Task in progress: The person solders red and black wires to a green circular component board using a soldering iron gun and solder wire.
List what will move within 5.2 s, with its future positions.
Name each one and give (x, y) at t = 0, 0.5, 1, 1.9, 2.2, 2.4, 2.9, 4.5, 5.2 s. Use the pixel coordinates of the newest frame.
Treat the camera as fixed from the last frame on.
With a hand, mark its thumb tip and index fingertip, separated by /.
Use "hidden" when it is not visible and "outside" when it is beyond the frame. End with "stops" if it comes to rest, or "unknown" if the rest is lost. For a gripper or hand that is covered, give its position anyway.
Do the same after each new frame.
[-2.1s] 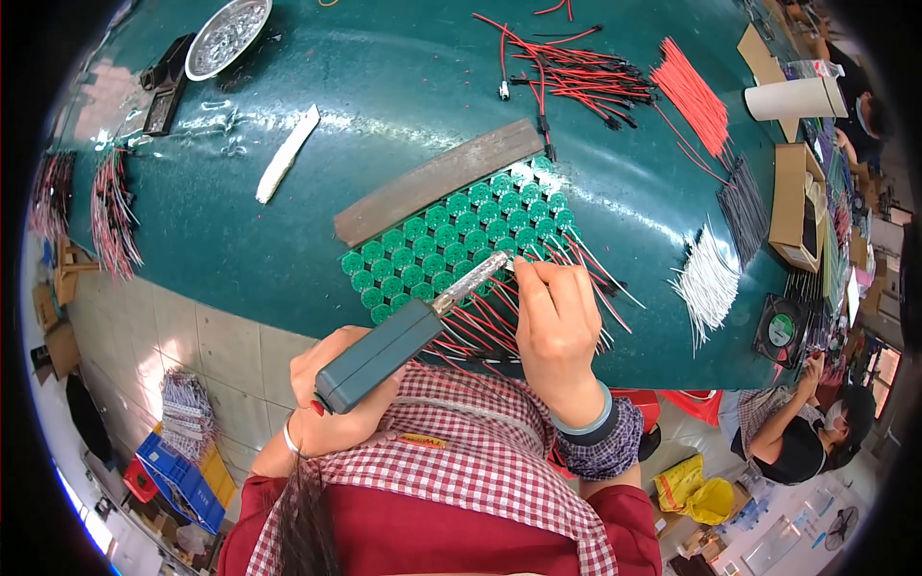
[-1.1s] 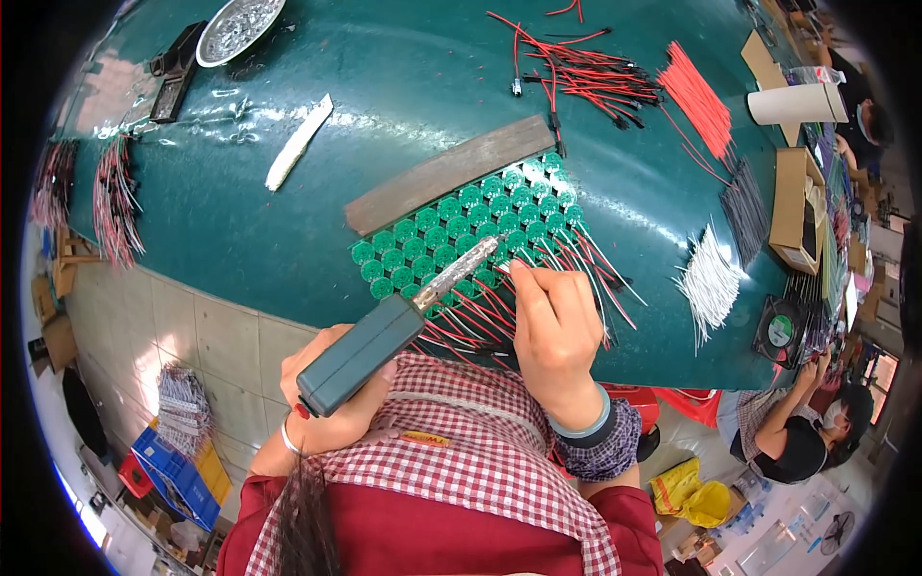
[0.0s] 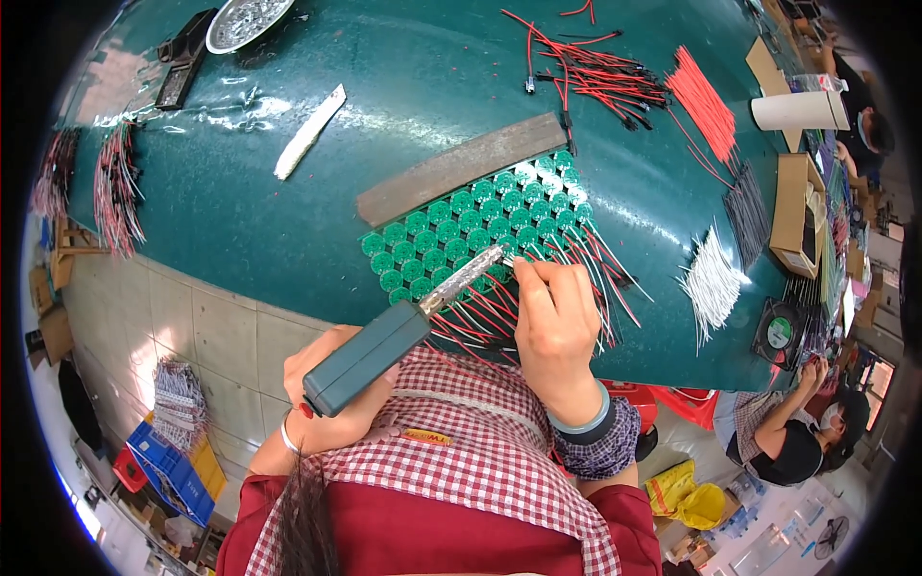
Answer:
teal soldering iron gun: (389, 337) (379, 340) (388, 345) (364, 347) (366, 351) (371, 352) (357, 360) (348, 366) (343, 372)
small bunch of white wires: (512, 270) (503, 276) (503, 274) (494, 279) (486, 282) (484, 282) (484, 282) (466, 291) (450, 299)
left hand: (388, 370)/(378, 345) (378, 374)/(367, 347) (379, 377)/(368, 356) (367, 381)/(355, 350) (366, 384)/(353, 356) (369, 386)/(356, 364) (361, 389)/(352, 369) (352, 396)/(340, 376) (348, 403)/(334, 385)

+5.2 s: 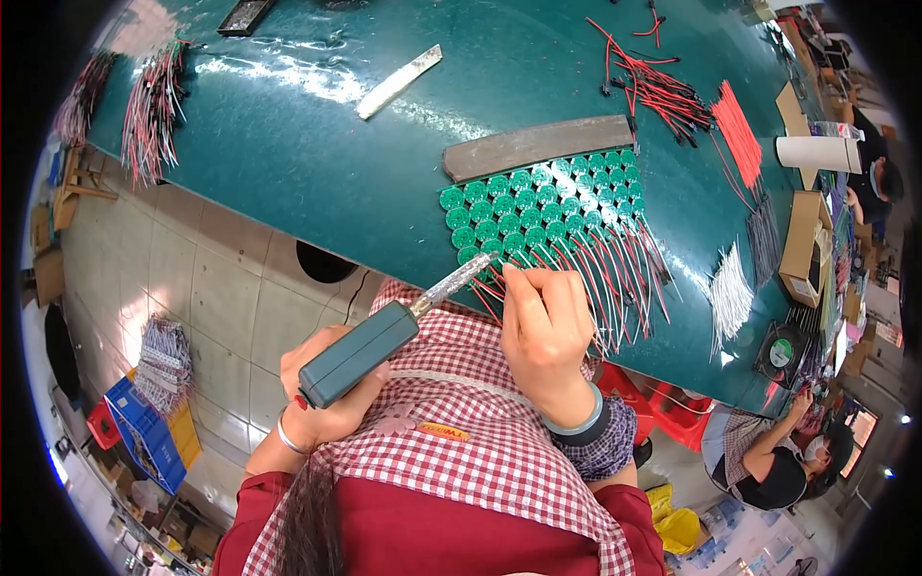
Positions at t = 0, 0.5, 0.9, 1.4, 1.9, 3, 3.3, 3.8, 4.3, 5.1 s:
teal soldering iron gun: (382, 333) (370, 341) (330, 335) (334, 316) (352, 325) (375, 344) (368, 346) (340, 341) (366, 299) (410, 278)
single white wire: hidden hidden hidden hidden (713, 249) (478, 276) (475, 277) (507, 299) (540, 324) (540, 324)
left hand: (381, 368)/(371, 345) (377, 368)/(367, 348) (353, 365)/(343, 343) (349, 348)/(333, 331) (372, 354)/(361, 332) (373, 375)/(361, 352) (371, 376)/(359, 356) (366, 369)/(353, 344) (384, 335)/(371, 296) (431, 314)/(414, 281)
right hand: (515, 285)/(514, 267) (512, 284)/(510, 267) (501, 290)/(501, 268) (717, 279)/(721, 271) (712, 259)/(717, 248) (488, 280)/(490, 270) (487, 280)/(487, 269) (484, 283)/(484, 276) (753, 242)/(755, 238) (766, 222)/(767, 217)

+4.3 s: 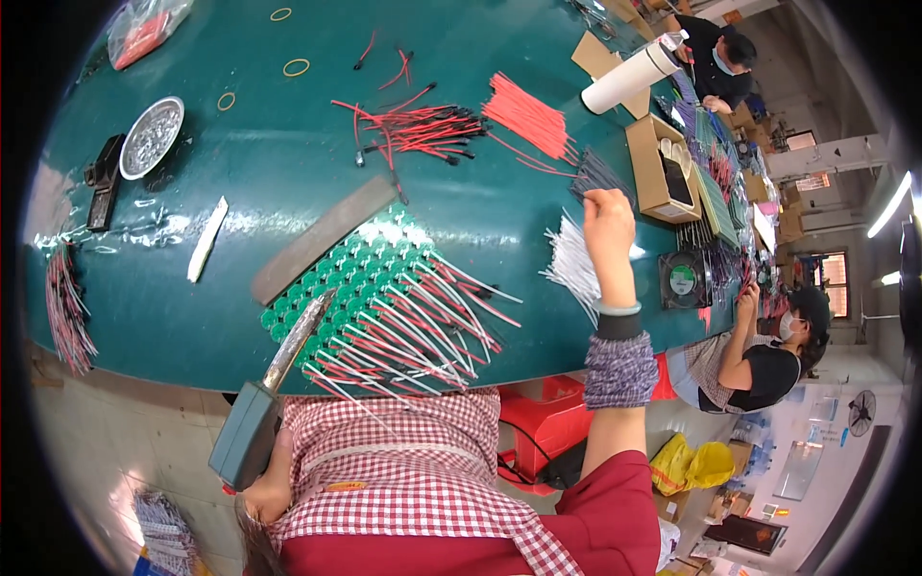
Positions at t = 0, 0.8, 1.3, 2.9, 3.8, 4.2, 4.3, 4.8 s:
teal soldering iron gun: (256, 415) (272, 388) (284, 388) (348, 335) (331, 348) (338, 347) (338, 348) (331, 349)
small bunch of black wires: (594, 176) (590, 172) (538, 200) hidden (425, 275) stops
left hand: (281, 438)/(260, 411) (300, 409)/(276, 390) (305, 408)/(291, 382) (347, 366)/(334, 344) (334, 380)/(319, 352) stops
right hand: (589, 201)/(589, 196) (601, 174)/(598, 169) (538, 218)/(536, 214) unknown

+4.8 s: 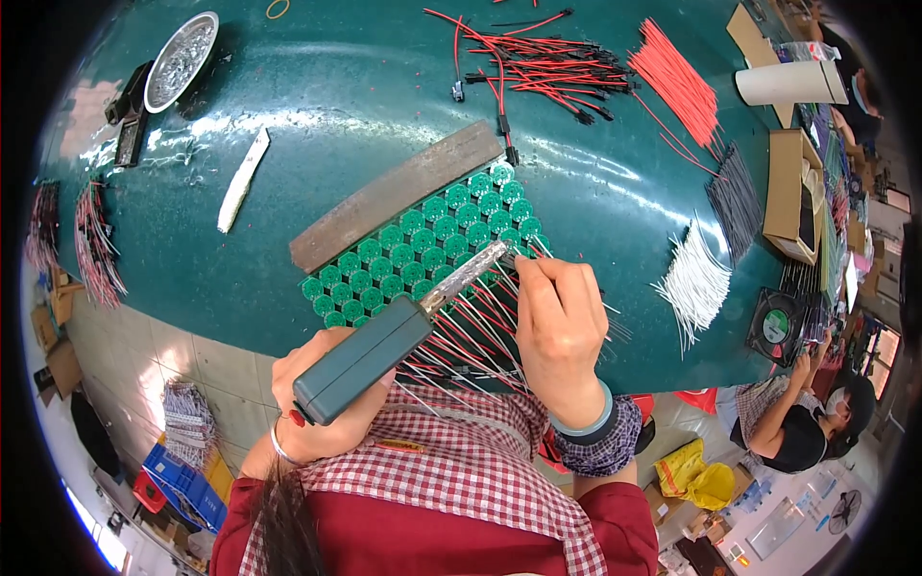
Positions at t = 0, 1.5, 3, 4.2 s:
teal soldering iron gun: (388, 334) (363, 350) (348, 364) (350, 373)
small bunch of black wires: (523, 265) (503, 273) (486, 283) (467, 292)
left hand: (384, 370)/(373, 346) (368, 380)/(357, 359) (353, 391)/(337, 368) (348, 401)/(337, 377)
right hand: (529, 279)/(526, 262) (514, 295)/(508, 266) (495, 305)/(488, 278) (479, 315)/(471, 287)

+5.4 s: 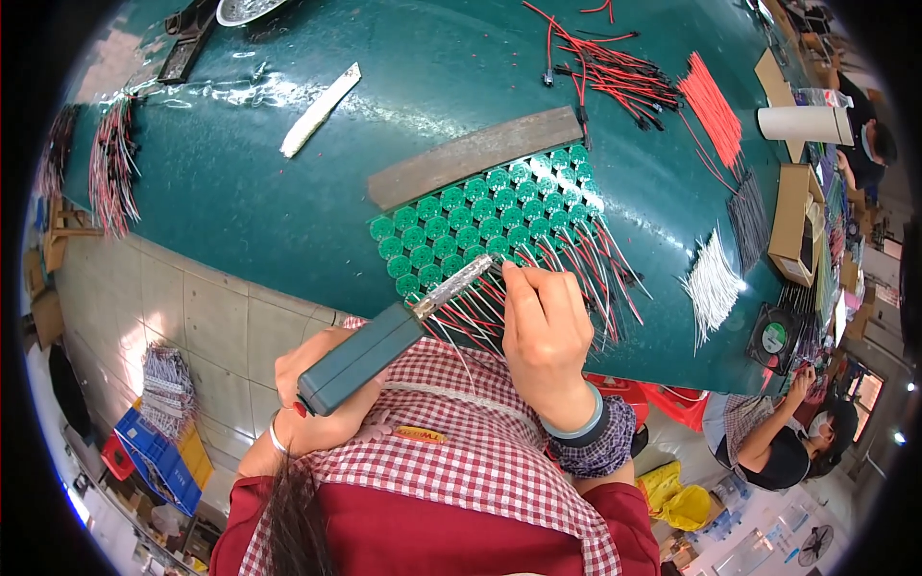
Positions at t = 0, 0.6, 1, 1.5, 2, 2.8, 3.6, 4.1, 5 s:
teal soldering iron gun: (385, 337) (365, 340) (365, 343) (362, 348) (371, 345) (351, 347) (357, 355) (345, 360) (333, 354)
small bunch of black wires: (509, 268) (507, 269) (507, 267) (491, 277) (491, 274) (491, 274) (471, 283) stops
left hand: (378, 371)/(371, 348) (366, 374)/(360, 349) (366, 373)/(358, 345) (361, 378)/(354, 349) (364, 377)/(360, 353) (358, 382)/(343, 353) (354, 387)/(342, 369) (348, 389)/(336, 371) (348, 388)/(337, 363)
right hand: (515, 286)/(513, 267) (514, 288)/(511, 266) (515, 290)/(514, 263) (502, 301)/(498, 273) (500, 301)/(497, 271) (499, 296)/(497, 269) (481, 301)/(472, 283) unknown

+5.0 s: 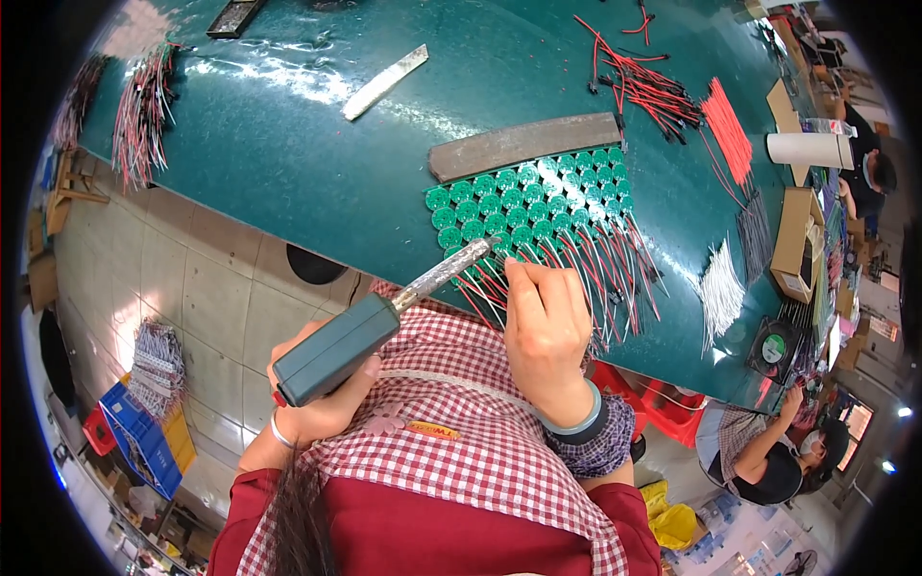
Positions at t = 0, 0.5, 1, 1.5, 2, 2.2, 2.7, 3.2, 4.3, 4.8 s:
teal soldering iron gun: (360, 327) (366, 322) (363, 330) (373, 337) (375, 334) (361, 338) (360, 337) (357, 338) (345, 340) (340, 329)
small bunch of black wires: (510, 265) (501, 267) (493, 270) (495, 268) (495, 268) (495, 268) (494, 267) (477, 272) (474, 269) hidden
left hand: (372, 364)/(364, 336) (372, 364)/(368, 339) (368, 369)/(360, 340) (368, 369)/(360, 347) (369, 368)/(361, 348) (367, 369)/(356, 347) (366, 369)/(354, 343) (358, 372)/(348, 347) (355, 371)/(344, 344) (356, 356)/(345, 330)

